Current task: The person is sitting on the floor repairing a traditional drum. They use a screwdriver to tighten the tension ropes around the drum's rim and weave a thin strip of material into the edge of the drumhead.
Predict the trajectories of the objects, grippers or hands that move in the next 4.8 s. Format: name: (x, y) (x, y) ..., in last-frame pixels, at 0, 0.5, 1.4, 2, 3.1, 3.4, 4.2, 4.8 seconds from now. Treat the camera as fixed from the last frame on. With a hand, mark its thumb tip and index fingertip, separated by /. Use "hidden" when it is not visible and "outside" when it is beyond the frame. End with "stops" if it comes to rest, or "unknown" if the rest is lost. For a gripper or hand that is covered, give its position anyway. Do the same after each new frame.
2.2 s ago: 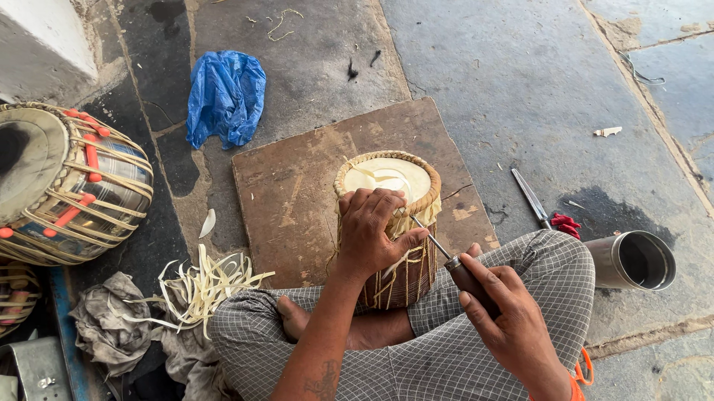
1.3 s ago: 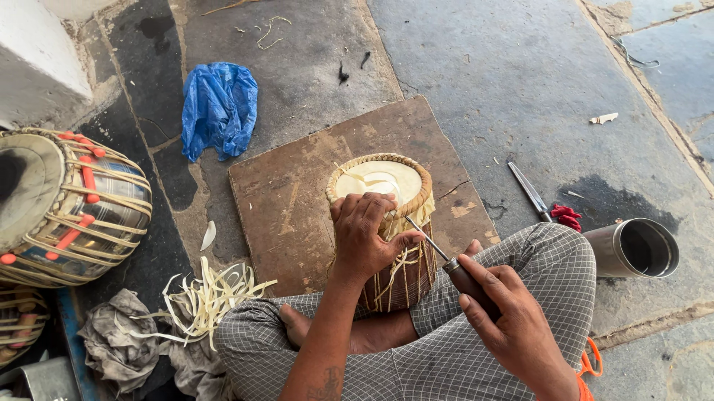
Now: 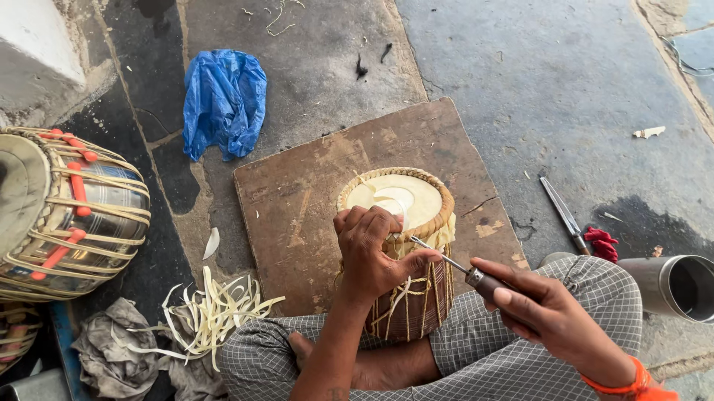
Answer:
small wooden drum with cream head: (398, 239) (395, 237) (398, 248) (397, 282) (389, 261) (388, 272) (382, 264) (378, 264)
wooden-handled screwdriver: (482, 282) (473, 282) (429, 296) (431, 312) stops
thin cream hide strip: (379, 195) (379, 195) (379, 195) (373, 202) (415, 257) (384, 254) (377, 255) (377, 259)
left hand: (440, 259)/(398, 229) (434, 253)/(393, 228) (433, 251)/(400, 237) (413, 260)/(407, 251) (405, 249)/(396, 245) (420, 282)/(406, 260) (398, 273)/(385, 279) (399, 277)/(389, 275)
right hand: (495, 293)/(474, 261) (487, 302)/(465, 272) (419, 315)/(411, 291) (452, 285)/(442, 255) (440, 260)/(430, 238) (424, 282)/(399, 268) (422, 309)/(413, 285) (415, 275)/(406, 257)

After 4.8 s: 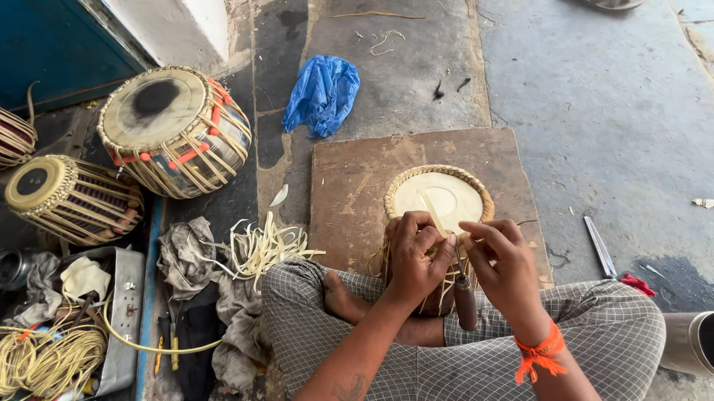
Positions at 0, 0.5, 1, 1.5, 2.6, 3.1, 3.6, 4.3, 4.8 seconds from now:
small wooden drum with cream head: (437, 226) (438, 229) (435, 223) (444, 228) (452, 251) (440, 231) (444, 226) (445, 228) (451, 233)
wooden-handled screwdriver: (464, 296) (464, 296) (463, 282) (471, 269) hidden outside stops
thin cream hide strip: (438, 219) (439, 221) (438, 187) (464, 172) (449, 275) (448, 256) (456, 252) (452, 251) (456, 255)
left hand: (453, 239)/(444, 238) (456, 243)/(445, 245) (448, 223)/(442, 218) (461, 206)/(458, 198) (455, 241)/(449, 242) (450, 245)/(442, 218) (456, 246)/(453, 237) (456, 248)/(453, 238) (457, 250)/(453, 245)
right hand: (467, 240)/(462, 224) (462, 244)/(468, 236) (465, 274)/(455, 261) (459, 267)/(455, 249) outside/(465, 393) (459, 262)/(470, 258) (459, 261)/(480, 250) (457, 255)/(468, 260) (458, 263)/(464, 259)

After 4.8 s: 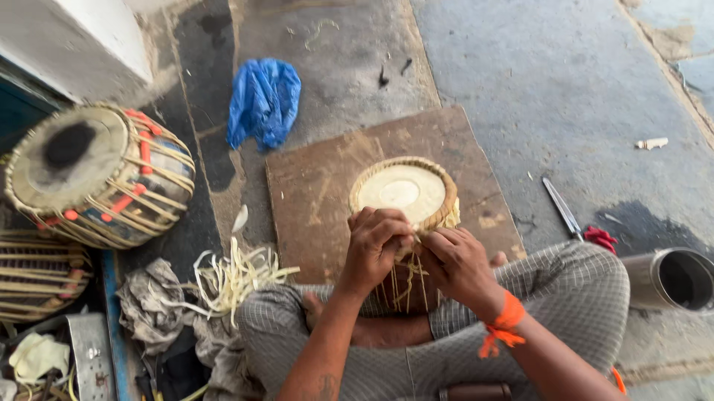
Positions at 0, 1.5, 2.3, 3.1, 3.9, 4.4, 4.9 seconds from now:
small wooden drum with cream head: (405, 221) (409, 231) (402, 234) (408, 233) (400, 220) (396, 221) (390, 212)
wooden-handled screwdriver: (482, 392) (483, 170) (697, 274) outside (438, 193) (374, 196) hidden
thin cream hide strip: (415, 241) (427, 256) stops
left hand: (414, 236)/(409, 232) (408, 236)/(401, 213) (387, 255)/(383, 252) (406, 256)/(405, 262) (402, 250)/(403, 249) (399, 249)/(401, 246) (394, 244)/(396, 239)
right hand: (418, 248)/(423, 243) (428, 172)/(435, 182) (698, 295)/outside (576, 221)/(599, 206) (474, 157)/(457, 165) (400, 161)/(385, 180) (408, 171)/(397, 188)

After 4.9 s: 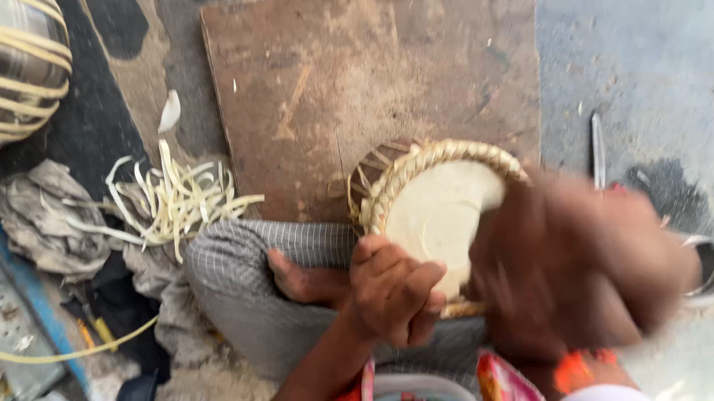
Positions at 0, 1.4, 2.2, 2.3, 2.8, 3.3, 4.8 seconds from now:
small wooden drum with cream head: (438, 223) (470, 244) (462, 274) (463, 279) (456, 231) stops
wooden-handled screwdriver: hidden (515, 284) (487, 288) (488, 282) (479, 247) stops
thin cream hide strip: (476, 293) (476, 293) (476, 293) (476, 293) (413, 325) (415, 321) (423, 324)
left hand: (440, 296)/(439, 272) (436, 284)/(443, 265) (448, 328)/(440, 282) (447, 338)/(434, 310) (420, 302)/(416, 301) (414, 310)/(406, 302) (420, 312)/(421, 299)
right hand: (568, 282)/(515, 295) (634, 273)/(613, 271) (571, 271)/(552, 258) (585, 266)/(562, 254) (534, 328)/(542, 313) (431, 331)/(418, 331) (448, 354)/(458, 342)

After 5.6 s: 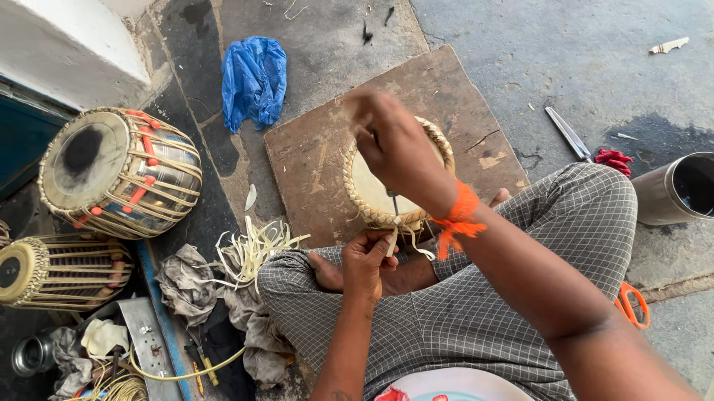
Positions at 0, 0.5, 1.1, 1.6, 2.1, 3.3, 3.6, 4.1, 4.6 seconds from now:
wooden-handled screwdriver: (388, 178) (387, 167) (388, 153) (389, 156) (389, 156) (391, 171) stops
right hand: (349, 124)/(347, 102) (366, 126)/(360, 122) (377, 190)/(370, 163) (405, 242)/(384, 226) (410, 191)/(406, 187) (360, 122)/(365, 127) stops

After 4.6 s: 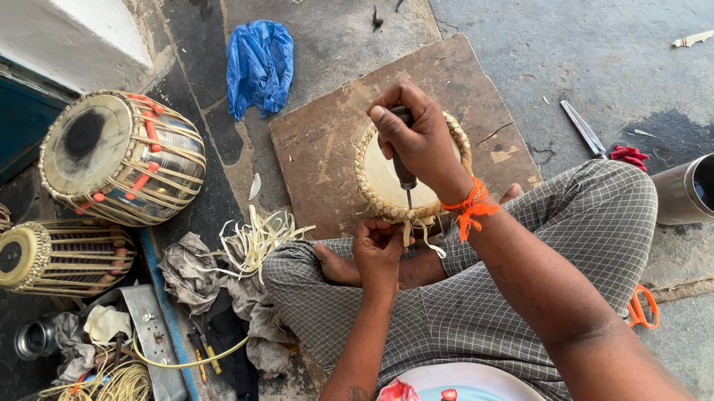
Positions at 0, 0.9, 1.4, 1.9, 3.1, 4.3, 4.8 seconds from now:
small wooden drum with cream head: (412, 169) (394, 164) (394, 177) (392, 160) (392, 158) (394, 178) (404, 168)
wooden-handled screwdriver: (404, 167) (390, 162) (457, 100) hidden (461, 346) (461, 346) (705, 246)
left hand: (405, 225)/(390, 223) (407, 229)/(419, 213) (411, 238)/(426, 231) (408, 227)/(422, 214) (417, 228)/(403, 208) (422, 223)/(409, 206) (413, 211)/(405, 210)
right hand: (376, 113)/(379, 116) (383, 147)/(381, 104) (398, 63)/(400, 24) (422, 363)/(397, 334) (427, 224)/(422, 194) (452, 333)/(443, 320) (661, 269)/(678, 213)

